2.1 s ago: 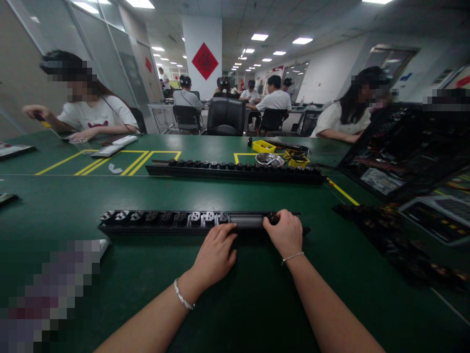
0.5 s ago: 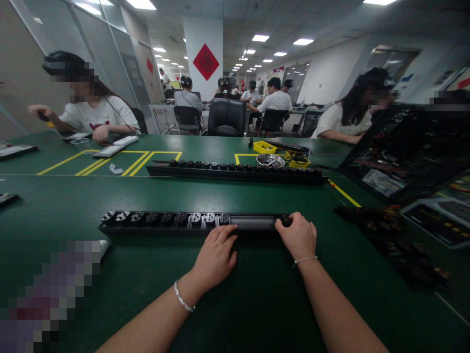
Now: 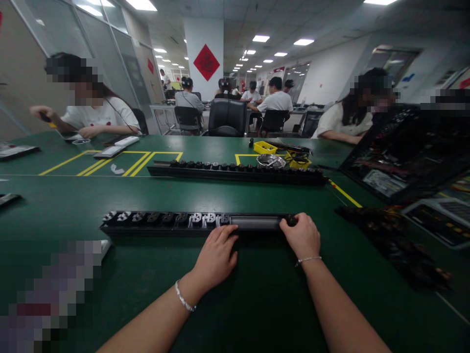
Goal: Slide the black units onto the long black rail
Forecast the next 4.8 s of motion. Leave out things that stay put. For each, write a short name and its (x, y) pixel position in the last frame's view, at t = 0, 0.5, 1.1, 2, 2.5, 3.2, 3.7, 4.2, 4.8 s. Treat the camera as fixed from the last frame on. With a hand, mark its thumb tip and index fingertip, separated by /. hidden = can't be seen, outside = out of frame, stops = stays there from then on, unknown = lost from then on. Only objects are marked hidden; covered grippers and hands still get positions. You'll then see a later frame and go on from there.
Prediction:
black socket unit: (292, 221) (295, 220) (297, 221) (304, 221) (315, 222) (358, 229) (362, 226) hidden hidden
left hand: (234, 251)/(240, 238) (234, 252)/(240, 237) (234, 252)/(240, 237) (234, 252)/(240, 237) (234, 251)/(239, 238) (233, 251)/(240, 238) (234, 252)/(240, 239) (234, 251)/(238, 252) (236, 253)/(237, 257)
right hand: (284, 219)/(291, 221) (288, 219)/(296, 220) (288, 220)/(296, 222) (295, 219)/(303, 223) (304, 220)/(313, 221) (348, 226)/(360, 227) (356, 225)/(363, 220) (239, 220)/(238, 215) (225, 224)/(228, 214)

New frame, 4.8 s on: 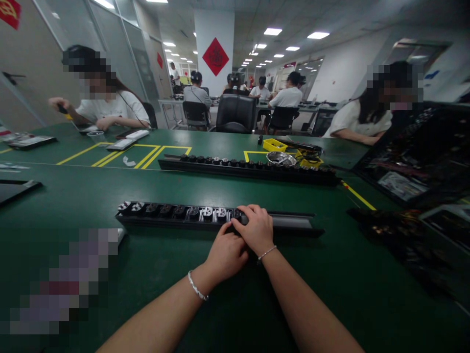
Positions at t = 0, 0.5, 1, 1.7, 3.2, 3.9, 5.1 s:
black socket unit: (239, 215) (242, 216) (244, 216) (248, 216) (255, 217) (259, 216) (268, 217)
left hand: (245, 249)/(246, 253) (237, 243)/(242, 237) (233, 249)/(236, 225) (233, 247)/(237, 224) stops
right hand: (235, 220)/(237, 210) (238, 219)/(240, 210) (238, 218)/(242, 210) (244, 217)/(248, 212) (251, 217)/(254, 212) (255, 217)/(259, 212) (263, 218)/(266, 214)

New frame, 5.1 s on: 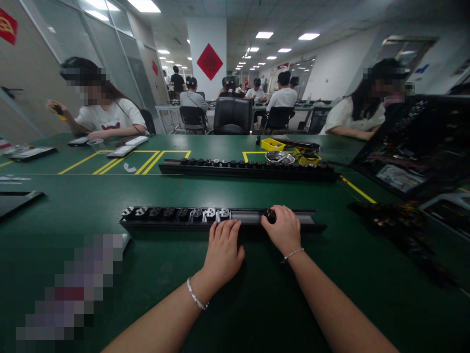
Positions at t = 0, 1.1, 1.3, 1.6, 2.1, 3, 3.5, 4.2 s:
black socket unit: (270, 215) (273, 216) (274, 215) (276, 216) (280, 215) (285, 215) (288, 215) (292, 214)
right hand: (265, 216)/(268, 212) (267, 216)/(271, 210) (268, 216)/(272, 210) (270, 216)/(273, 211) (275, 217)/(279, 210) (280, 216)/(283, 211) (282, 215)/(286, 211) (286, 215)/(290, 211)

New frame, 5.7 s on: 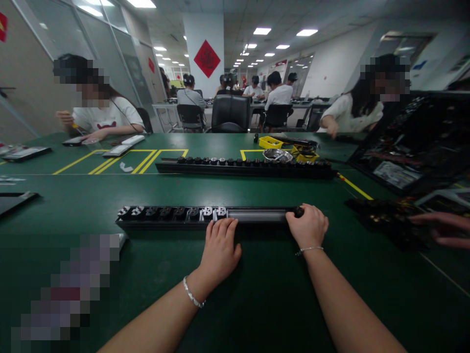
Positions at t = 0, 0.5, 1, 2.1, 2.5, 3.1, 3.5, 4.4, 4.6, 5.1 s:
black socket unit: (299, 211) (302, 211) (304, 211) (313, 211) (316, 211) (318, 211) (320, 211) (336, 213) (347, 215) hidden
right hand: (293, 213)/(297, 208) (295, 212)/(302, 207) (297, 211)/(304, 207) (306, 211)/(312, 208) (306, 211)/(314, 209) (309, 211)/(315, 208) (310, 211)/(317, 208) (326, 213)/(332, 210) (337, 216)/(344, 212) (368, 233)/(391, 229)

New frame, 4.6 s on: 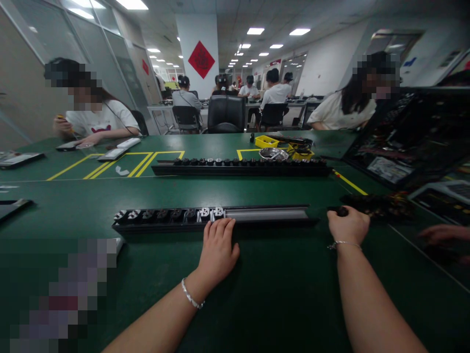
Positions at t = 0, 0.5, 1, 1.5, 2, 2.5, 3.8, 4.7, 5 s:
black socket unit: (218, 212) (218, 212) (218, 212) (219, 212) (223, 213) (226, 213) (240, 213) (246, 213) (247, 213)
left hand: (234, 242)/(236, 220) (233, 242)/(236, 220) (234, 241)/(236, 220) (221, 240)/(223, 229) (221, 240)/(224, 230) (223, 241)/(228, 232) (230, 241)/(232, 219) (230, 240)/(232, 219) (233, 244)/(236, 223)
right hand: (332, 213)/(339, 208) (363, 228)/(385, 223) (319, 207)/(327, 195) (220, 216)/(224, 210) (218, 214)/(224, 210) (222, 215)/(228, 211) (236, 215)/(240, 210) (243, 215)/(247, 211) (245, 215)/(249, 210)

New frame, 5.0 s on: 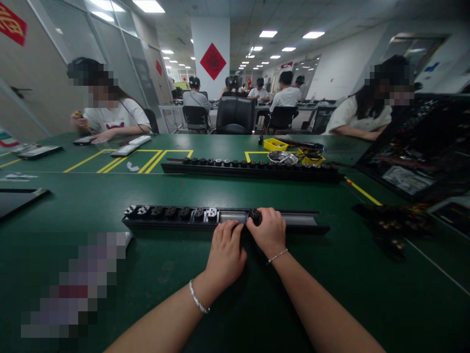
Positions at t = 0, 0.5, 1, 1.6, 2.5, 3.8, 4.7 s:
black socket unit: (255, 216) (262, 217) (262, 217) (266, 217) (272, 217) (281, 217) (287, 217)
right hand: (252, 218)/(256, 214) (257, 219)/(261, 214) (258, 219)/(262, 215) (262, 218)/(266, 215) (267, 217)/(271, 214) (277, 218)/(280, 215) (282, 217)/(286, 215)

